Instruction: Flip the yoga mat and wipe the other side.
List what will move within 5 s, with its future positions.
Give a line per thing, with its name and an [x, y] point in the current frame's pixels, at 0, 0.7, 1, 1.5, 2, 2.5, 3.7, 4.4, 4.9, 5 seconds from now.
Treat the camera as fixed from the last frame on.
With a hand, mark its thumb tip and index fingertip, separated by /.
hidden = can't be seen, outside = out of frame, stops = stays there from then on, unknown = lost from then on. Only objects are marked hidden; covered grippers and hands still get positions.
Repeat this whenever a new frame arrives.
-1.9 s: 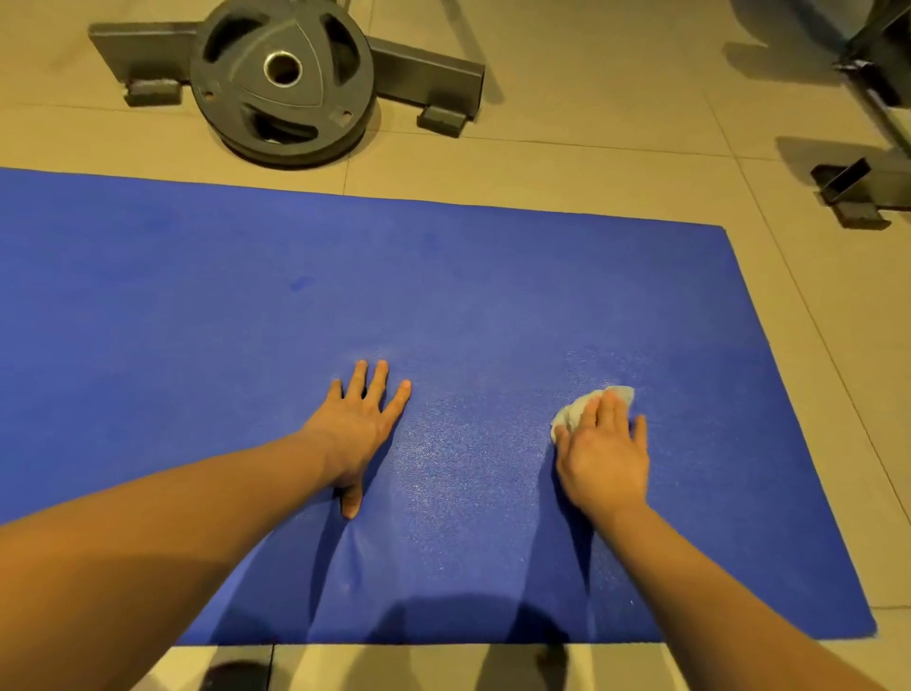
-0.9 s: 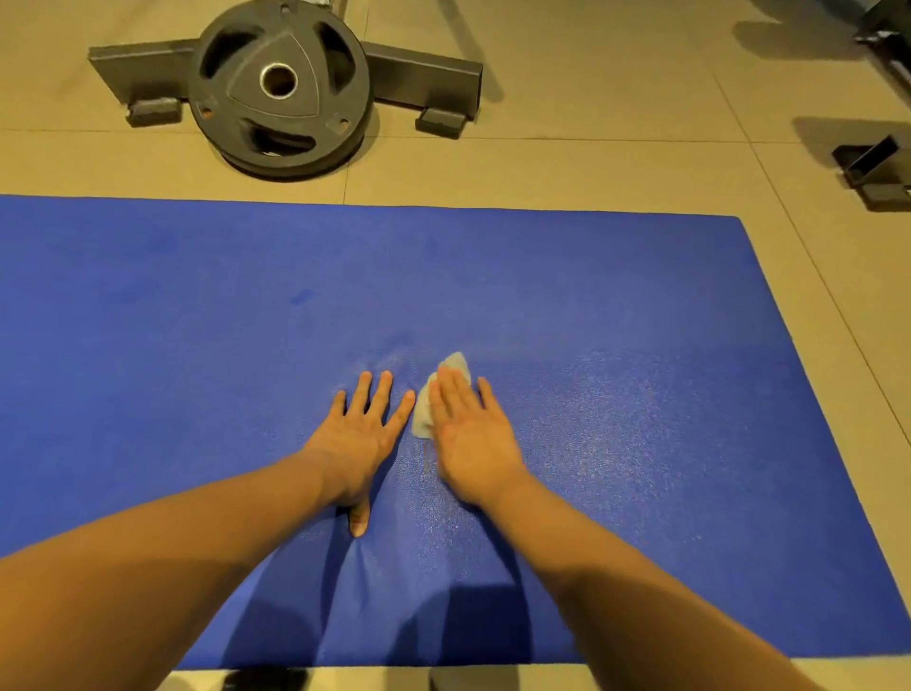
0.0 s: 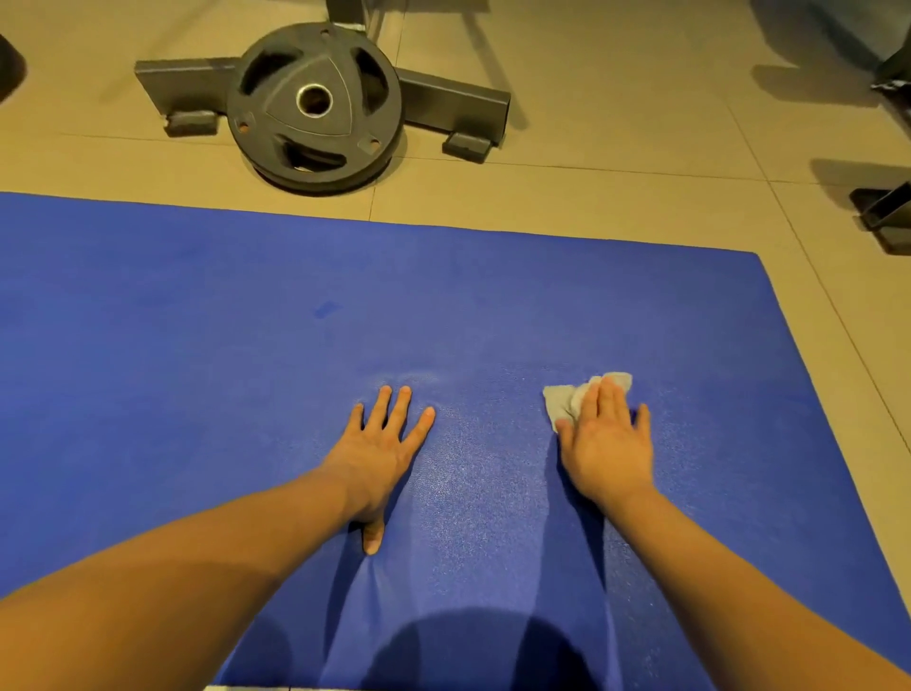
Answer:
crumpled white wet wipe: [585, 398] [431, 398] [451, 381] [408, 372] [438, 409] [413, 428] [377, 456] [446, 465] [350, 429] [308, 428]
left hand: [375, 547]/[426, 403] [410, 500]/[384, 396] [461, 424]/[439, 362] [452, 432]/[435, 359] [499, 456]/[477, 388] [486, 466]/[449, 403] [375, 493]/[384, 471] [443, 507]/[450, 475] [337, 440]/[358, 444] [302, 428]/[311, 441]
right hand: [568, 418]/[599, 389] [488, 451]/[527, 394] [500, 515]/[546, 424] [498, 518]/[543, 421] [494, 517]/[536, 423] [494, 517]/[539, 424] [487, 515]/[539, 424] [489, 516]/[546, 426] stops

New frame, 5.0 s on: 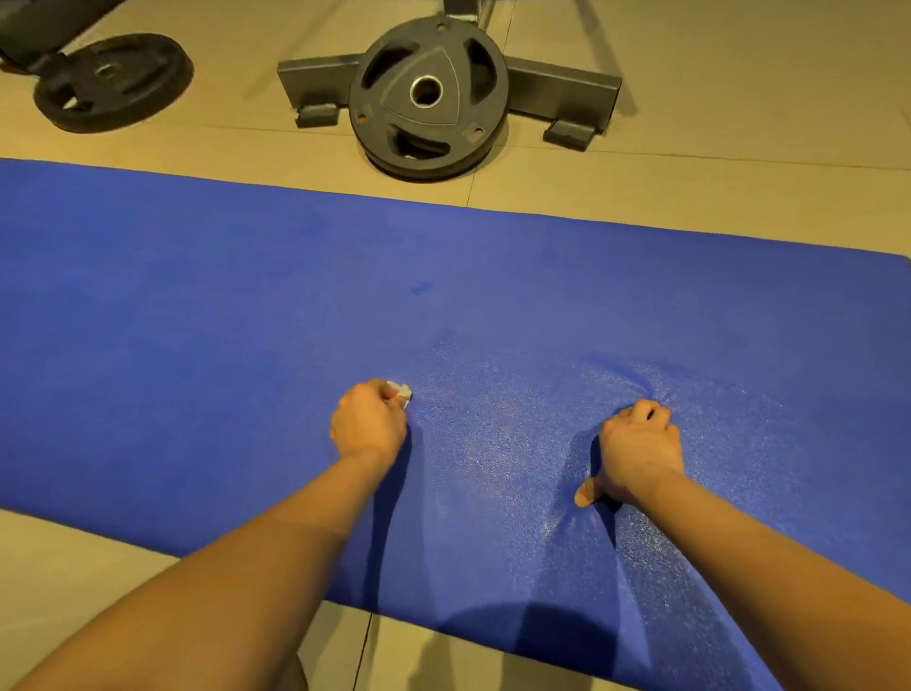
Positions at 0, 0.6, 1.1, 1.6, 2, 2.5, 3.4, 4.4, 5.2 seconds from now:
crumpled white wet wipe: [399, 393] [395, 422] [439, 443] [508, 485] [430, 474] [366, 480] [418, 507] [489, 575] [376, 558]
left hand: [395, 392]/[401, 405] [389, 418]/[384, 440] [439, 449]/[434, 454] [504, 507]/[504, 496] [426, 472]/[422, 478] [367, 477]/[360, 479] [412, 510]/[408, 511] [473, 582]/[480, 577] [366, 570]/[374, 562]
right hand: [559, 497]/[631, 427] [559, 499]/[634, 422] [561, 500]/[633, 419] [559, 500]/[632, 420] [561, 501]/[635, 414] [560, 502]/[634, 415] [550, 628]/[584, 483] stops

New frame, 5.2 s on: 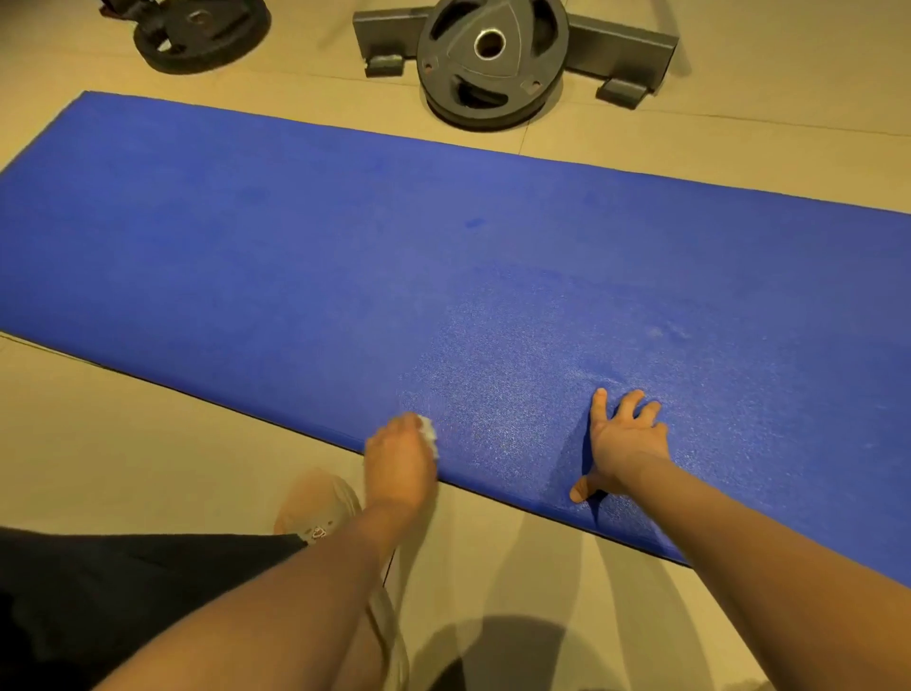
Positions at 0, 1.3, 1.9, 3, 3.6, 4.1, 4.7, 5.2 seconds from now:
crumpled white wet wipe: [426, 433] [490, 478] [470, 475] [497, 484] [398, 449] [317, 418] [353, 430] [393, 438]
left hand: [418, 441]/[423, 436] [497, 479]/[482, 497] [476, 471]/[480, 494] [508, 479]/[503, 494] [408, 436]/[402, 459] [317, 409]/[319, 425] [350, 411]/[342, 440] [395, 440]/[384, 452]
right hand: [563, 495]/[606, 384] [563, 499]/[605, 387] [563, 498]/[605, 387] [575, 510]/[596, 409] [433, 487]/[466, 399] [454, 487]/[471, 399] [439, 485]/[470, 399] [438, 482]/[469, 398]

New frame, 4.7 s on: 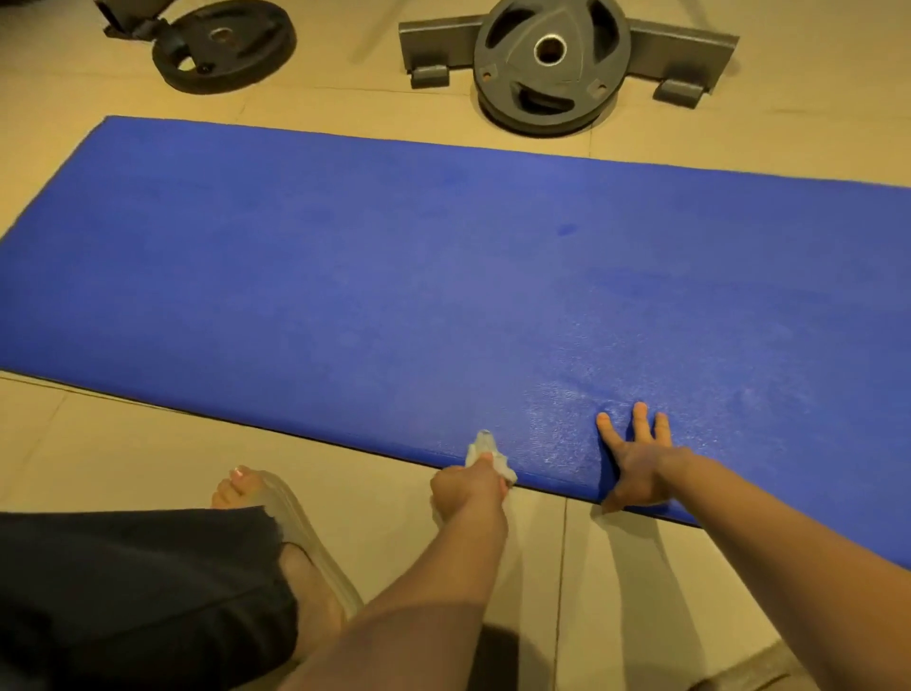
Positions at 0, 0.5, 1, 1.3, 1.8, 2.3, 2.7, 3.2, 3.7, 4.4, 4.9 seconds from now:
crumpled white wet wipe: [488, 457] [520, 461] [504, 450] [526, 459] [533, 435] [434, 417] [536, 429] [545, 398] [444, 378] [441, 369] [492, 361]
left hand: [481, 437]/[479, 469] [525, 463]/[511, 477] [505, 444]/[487, 463] [522, 456]/[509, 468] [391, 420]/[409, 342] [375, 440]/[410, 340] stops
right hand: [595, 508]/[602, 412] [591, 504]/[600, 411] [587, 502]/[599, 407] [559, 449]/[571, 444] [519, 504]/[528, 449] [419, 477]/[428, 420] [480, 479]/[523, 435] [496, 412]/[548, 401] [410, 419]/[429, 387] [423, 415]/[433, 375] [447, 398]/[479, 366]

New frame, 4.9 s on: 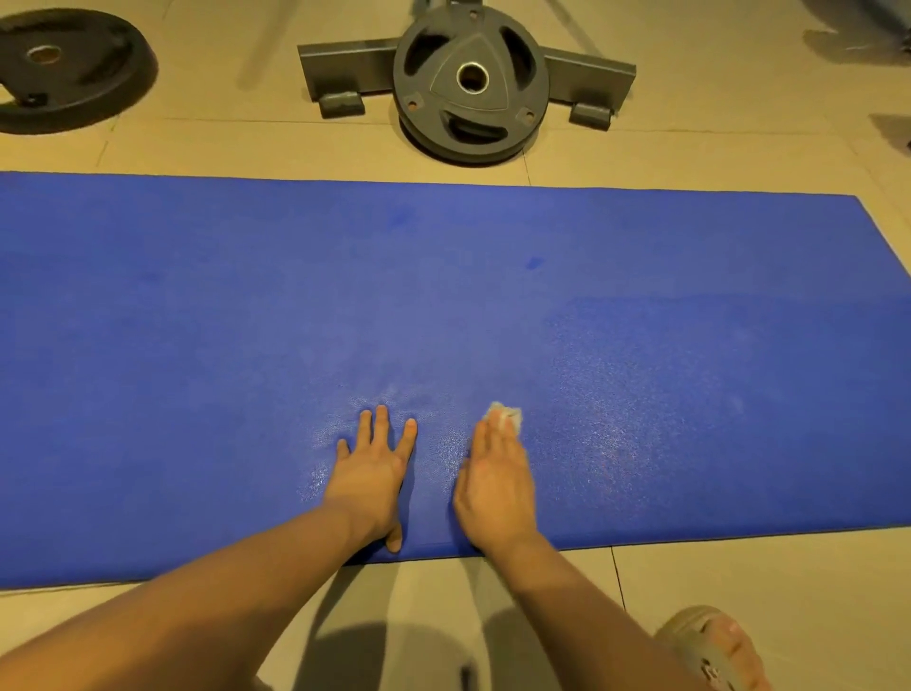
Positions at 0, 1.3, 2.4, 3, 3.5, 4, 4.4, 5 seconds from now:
crumpled white wet wipe: [504, 419] [547, 379] [565, 351] [527, 336] [449, 325] [503, 305] [588, 299] [566, 300]
left hand: [398, 540]/[407, 412] [400, 484]/[372, 363] [402, 483]/[373, 358] stops
right hand: [466, 471]/[490, 427] [510, 417]/[540, 383] [538, 399]/[563, 359] [499, 384]/[524, 342] [424, 369]/[445, 328] [460, 332]/[498, 306] [548, 328]/[583, 304] [530, 335]/[563, 305]

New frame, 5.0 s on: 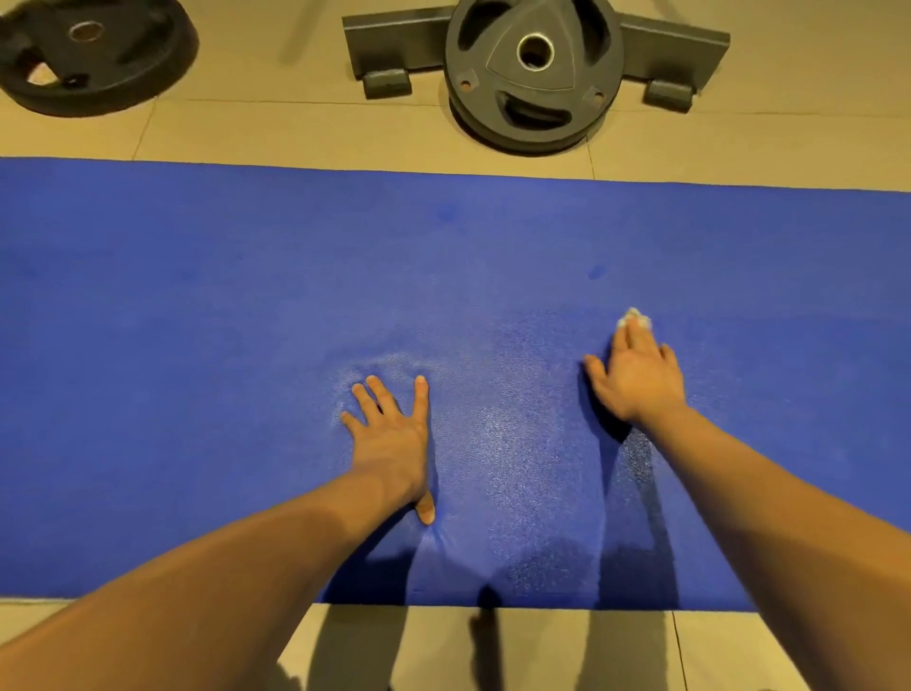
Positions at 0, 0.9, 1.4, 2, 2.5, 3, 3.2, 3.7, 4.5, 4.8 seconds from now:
crumpled white wet wipe: [633, 321] [494, 330] [496, 317] [436, 318] [398, 339] [411, 362] [390, 373] [393, 394] [424, 426] [437, 441]
left hand: [438, 516]/[415, 372] [402, 467]/[404, 394] [523, 378]/[507, 315] [482, 374]/[447, 313] [459, 414]/[410, 337] [458, 444]/[425, 361] [466, 452]/[405, 371] [446, 471]/[405, 394] [475, 484]/[439, 424] [465, 507]/[440, 452]
right hand: [588, 357]/[627, 323] [541, 447]/[596, 365] [534, 446]/[583, 373] [533, 446]/[590, 370] [533, 447]/[595, 369] [532, 445]/[595, 366] [531, 444]/[596, 365] [532, 445]/[595, 368] [532, 445]/[591, 373] [536, 445]/[585, 372]

